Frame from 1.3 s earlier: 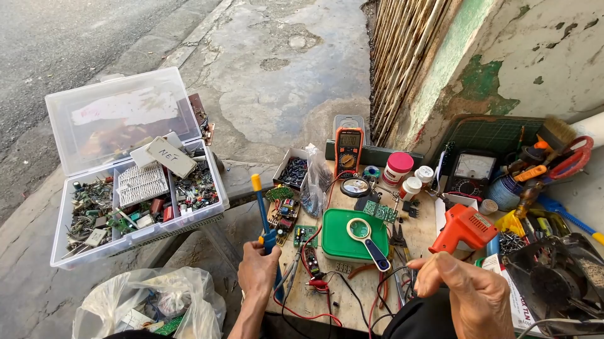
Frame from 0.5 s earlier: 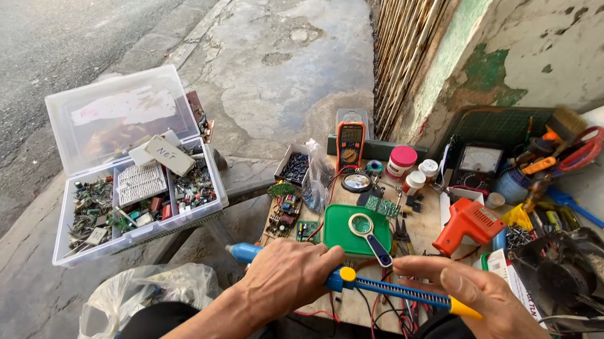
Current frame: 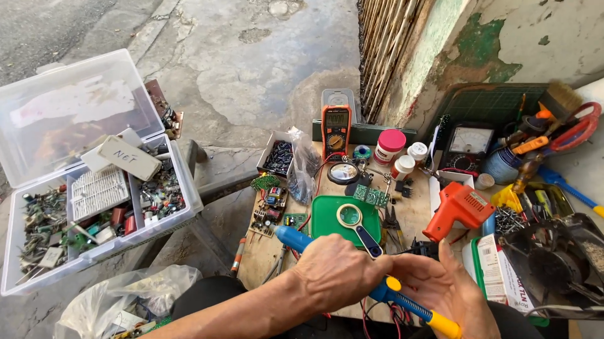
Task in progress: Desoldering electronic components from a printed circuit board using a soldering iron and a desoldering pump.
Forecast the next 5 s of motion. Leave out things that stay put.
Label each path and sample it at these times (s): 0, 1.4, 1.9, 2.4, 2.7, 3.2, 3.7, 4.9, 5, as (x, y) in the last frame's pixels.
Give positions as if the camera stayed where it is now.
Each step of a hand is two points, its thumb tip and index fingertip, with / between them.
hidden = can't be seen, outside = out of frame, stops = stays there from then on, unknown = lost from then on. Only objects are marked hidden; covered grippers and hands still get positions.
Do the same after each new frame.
blue and yellow desoldering pump: (379, 287) (203, 208) (264, 244) (294, 230) (304, 228) (306, 234) (305, 232) (306, 179) (303, 179)
orange soldering gun: (461, 208) (461, 208) (463, 212) (513, 232) (499, 232) (487, 227) (485, 229) (449, 240) (448, 236)
left hand: (372, 269)/(371, 265) (206, 188)/(227, 188) (277, 224)/(287, 227) (315, 226)/(311, 213) (326, 223)/(320, 213) (300, 224)/(321, 224) (319, 230)/(318, 219) (291, 173)/(309, 170) (295, 173)/(306, 171)
right hand: (448, 243)/(395, 258) (458, 253)/(457, 246) (443, 212)/(440, 215) (465, 225)/(463, 226) (462, 236)/(461, 244) (457, 236)/(455, 250) (454, 236)/(451, 249) (421, 259)/(428, 247) (418, 250)/(423, 248)

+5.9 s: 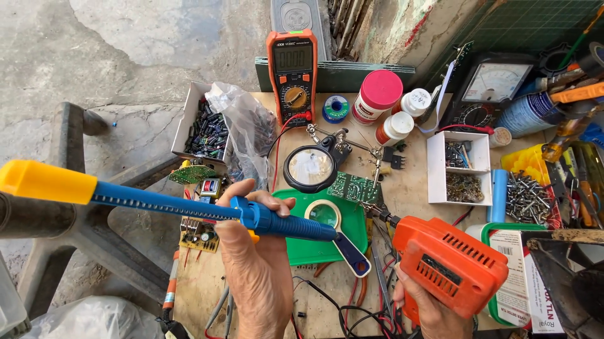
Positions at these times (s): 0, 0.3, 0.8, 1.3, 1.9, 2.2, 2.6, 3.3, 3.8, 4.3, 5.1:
blue and yellow desoldering pump: (245, 215) (248, 232) (255, 243) (248, 240) (250, 233) (257, 230) (264, 227) (262, 228) (218, 239) (191, 265) outside
orange soldering gun: (448, 264) (446, 264) (455, 265) (452, 263) (444, 262) (443, 262) (442, 262) (438, 261) (441, 260) (466, 276) hidden
left hand: (224, 221)/(252, 187) (275, 236)/(245, 208) (303, 253)/(264, 209) (286, 239)/(259, 220) (278, 225)/(257, 212) (287, 221)/(264, 209) (300, 223)/(274, 201) (294, 221)/(271, 202) (250, 225)/(224, 213) (192, 254)/(196, 241) outside
right hand: (400, 272)/(409, 260) (398, 271)/(400, 259) (407, 271)/(409, 275) (404, 271)/(400, 276) (402, 280)/(393, 260) (412, 278)/(392, 262) (401, 280)/(391, 262) (408, 279)/(392, 260) (410, 278)/(391, 259) (413, 287)/(407, 284) unknown

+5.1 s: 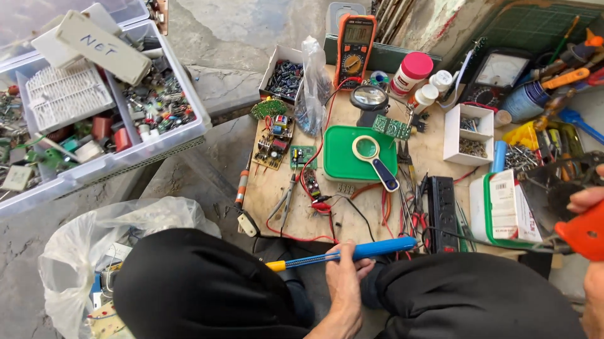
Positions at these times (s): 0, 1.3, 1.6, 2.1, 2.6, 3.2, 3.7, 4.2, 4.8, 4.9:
blue and yellow desoldering pump: (340, 254) (344, 194) stops
orange soldering gun: hidden (544, 161) (563, 131) (576, 123) (585, 121) (572, 148) outside outside (585, 157) (574, 163)
small black capacitor: (338, 224) (338, 224) (334, 222) (325, 158) (327, 160) (330, 157) stops
left hand: (346, 242)/(348, 244) (336, 229)/(330, 220) (335, 226)/(330, 226) (326, 162)/(321, 163) (331, 167)/(319, 167) (247, 165)/(278, 175) (281, 154)/(305, 164) (332, 124)/(339, 132) (399, 64)/(397, 63) (392, 73)/(391, 68)

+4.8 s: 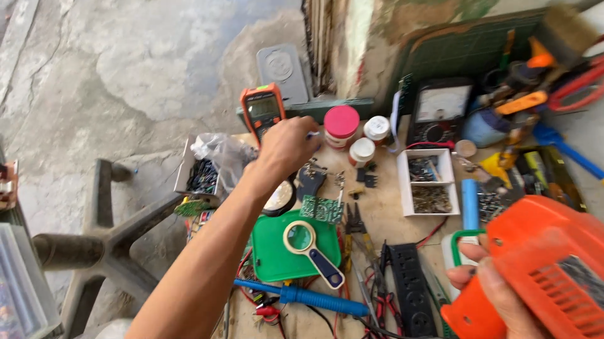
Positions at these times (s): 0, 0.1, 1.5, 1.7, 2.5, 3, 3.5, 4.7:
orange soldering gun: (543, 273) (534, 270) (525, 253) (535, 259) (602, 286) (574, 283) (562, 273) (550, 267)
blue and green solder wire spool: (312, 137) (316, 137) (319, 131) (333, 121) (256, 244) (277, 222) hidden hidden
left hand: (312, 138)/(314, 133) (313, 141)/(315, 132) (309, 134)/(315, 115) (325, 116)/(332, 107) (236, 291)/(258, 237) (256, 237)/(283, 210) (288, 221)/(284, 229) (326, 215)/(301, 223)
right hand: (487, 264)/(483, 242) (488, 268)/(481, 244) (458, 234)/(454, 230) (471, 243)/(468, 241) (521, 262)/(558, 241) (487, 264)/(510, 236) (479, 256)/(500, 229) (468, 251)/(486, 229)

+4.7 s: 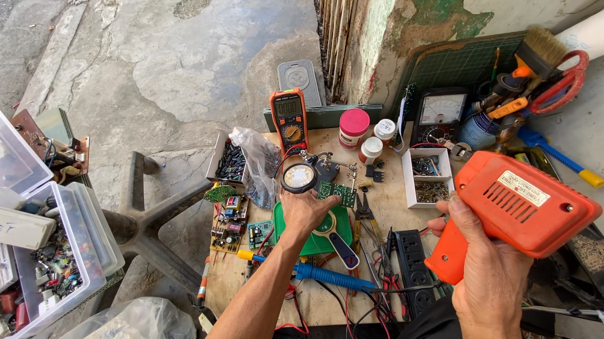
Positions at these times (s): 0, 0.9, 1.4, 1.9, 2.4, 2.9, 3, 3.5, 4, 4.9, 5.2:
orange soldering gun: (517, 204) (512, 204) (509, 204) (508, 204) (505, 204) (518, 213) (521, 215) (530, 217) (527, 216) (504, 230) (465, 252)
handheld magnifying glass with blue and white handle: (333, 234) (333, 234) (333, 234) (333, 234) (333, 234) (333, 234) (334, 238) (333, 236) (340, 233) (294, 257) (287, 244)
left hand: (339, 198)/(317, 205) (312, 216)/(313, 189) (320, 213)/(314, 191) (326, 210)/(312, 195) (319, 216)/(317, 192) (357, 282)/(364, 270) (356, 281)/(353, 275) (348, 270)/(330, 273) (350, 258)/(346, 272) (307, 278)/(310, 262) (291, 252)/(292, 272)
right hand: (457, 197)/(472, 184) (454, 199)/(468, 182) (452, 198)/(467, 181) (452, 200)/(464, 184) (449, 201)/(462, 184) (459, 208)/(474, 189) (461, 211)/(476, 190) (467, 212)/(483, 191) (465, 213)/(480, 191) (450, 227)/(462, 207) (419, 250)/(432, 230)

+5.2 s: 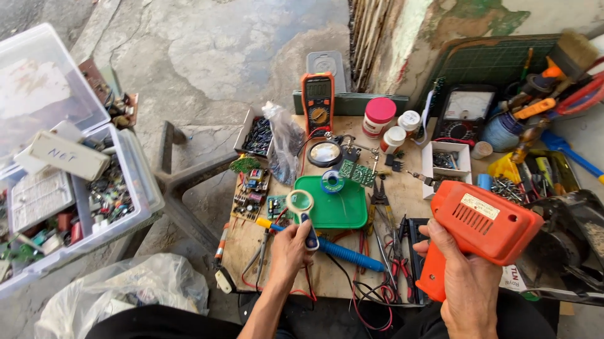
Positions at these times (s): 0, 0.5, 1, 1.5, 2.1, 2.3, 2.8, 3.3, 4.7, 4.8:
blue and yellow desoldering pump: (318, 244) (318, 244) (313, 251) (280, 272) (330, 281) (341, 274) (368, 298) (325, 274) (323, 162) (313, 164)
orange soldering gun: (479, 223) (475, 224) (486, 238) (484, 235) (477, 235) (479, 237) (442, 234) (482, 228) (416, 235) (414, 235)
left hand: (309, 221)/(307, 239) (292, 236)/(304, 249) (327, 247)/(327, 257) (295, 274)/(282, 259) (319, 278)/(316, 274) (327, 257)/(323, 263) (360, 285)/(358, 276) (317, 272)/(323, 266) (319, 150)/(329, 149) (320, 147)/(324, 153)
right hand: (436, 219)/(449, 204) (431, 221)/(448, 204) (434, 229)/(454, 216) (433, 229)/(450, 221) (429, 230)/(435, 222) (433, 230)/(445, 218) (396, 234)/(398, 229) (430, 222)/(433, 214) (383, 245)/(379, 234) (384, 235)/(383, 238)

